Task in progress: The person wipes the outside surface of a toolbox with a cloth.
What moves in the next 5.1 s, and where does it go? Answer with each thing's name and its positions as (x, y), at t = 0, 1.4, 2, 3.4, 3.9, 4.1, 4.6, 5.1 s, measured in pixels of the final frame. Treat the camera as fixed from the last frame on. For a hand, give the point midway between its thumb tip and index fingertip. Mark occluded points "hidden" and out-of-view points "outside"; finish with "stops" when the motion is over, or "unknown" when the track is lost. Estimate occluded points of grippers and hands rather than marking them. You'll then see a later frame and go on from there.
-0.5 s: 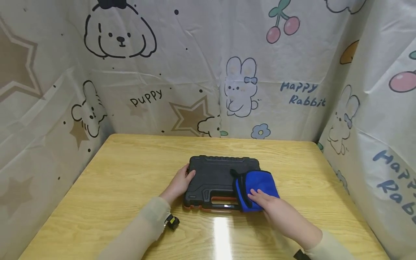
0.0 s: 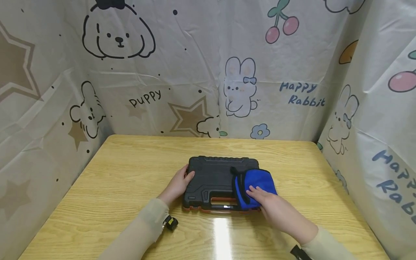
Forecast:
blue cloth with black trim: (255, 188) (240, 169) (241, 194) (232, 162) (221, 171) (218, 183) (217, 196) (215, 187)
right hand: (248, 195) (228, 176) (233, 201) (221, 165) (212, 178) (210, 190) (211, 203) (208, 194)

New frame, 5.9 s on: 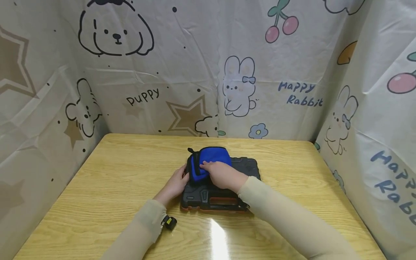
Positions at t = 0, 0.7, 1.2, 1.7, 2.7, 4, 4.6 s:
blue cloth with black trim: (210, 164) (205, 165) (204, 183) (204, 195) (204, 204) (280, 155) (276, 167)
right hand: (200, 167) (196, 171) (196, 190) (196, 203) (205, 206) (279, 148) (271, 162)

